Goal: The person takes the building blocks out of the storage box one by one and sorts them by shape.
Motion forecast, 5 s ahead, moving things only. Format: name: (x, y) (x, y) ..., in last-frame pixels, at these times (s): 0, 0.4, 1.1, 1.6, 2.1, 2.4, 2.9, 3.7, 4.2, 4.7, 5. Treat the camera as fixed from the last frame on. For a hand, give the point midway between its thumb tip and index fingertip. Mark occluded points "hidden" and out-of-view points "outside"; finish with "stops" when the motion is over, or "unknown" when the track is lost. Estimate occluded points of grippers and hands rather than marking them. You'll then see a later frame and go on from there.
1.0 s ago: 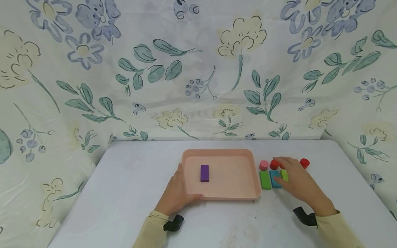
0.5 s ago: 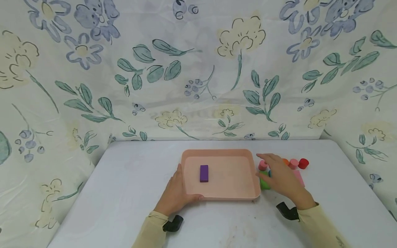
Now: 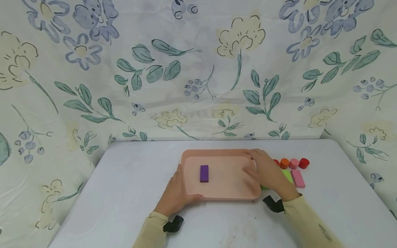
purple rectangular block: (204, 174) (204, 174) (204, 174) (204, 174) (204, 174) (204, 173) (204, 172) (206, 167) (210, 166) (217, 166) (221, 167)
right hand: (232, 159) (223, 156) (206, 159) (196, 163) (193, 169) (192, 172) (192, 175) (194, 167) (197, 165) (204, 165) (208, 166)

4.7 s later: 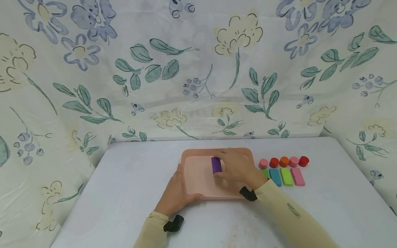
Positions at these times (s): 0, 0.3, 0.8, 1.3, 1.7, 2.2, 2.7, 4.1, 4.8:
purple rectangular block: (216, 165) (221, 166) (230, 167) (241, 168) (250, 169) (261, 170) (275, 173) (304, 175) (310, 176)
right hand: (203, 164) (208, 166) (217, 167) (229, 169) (238, 169) (249, 170) (262, 174) (291, 176) (296, 175)

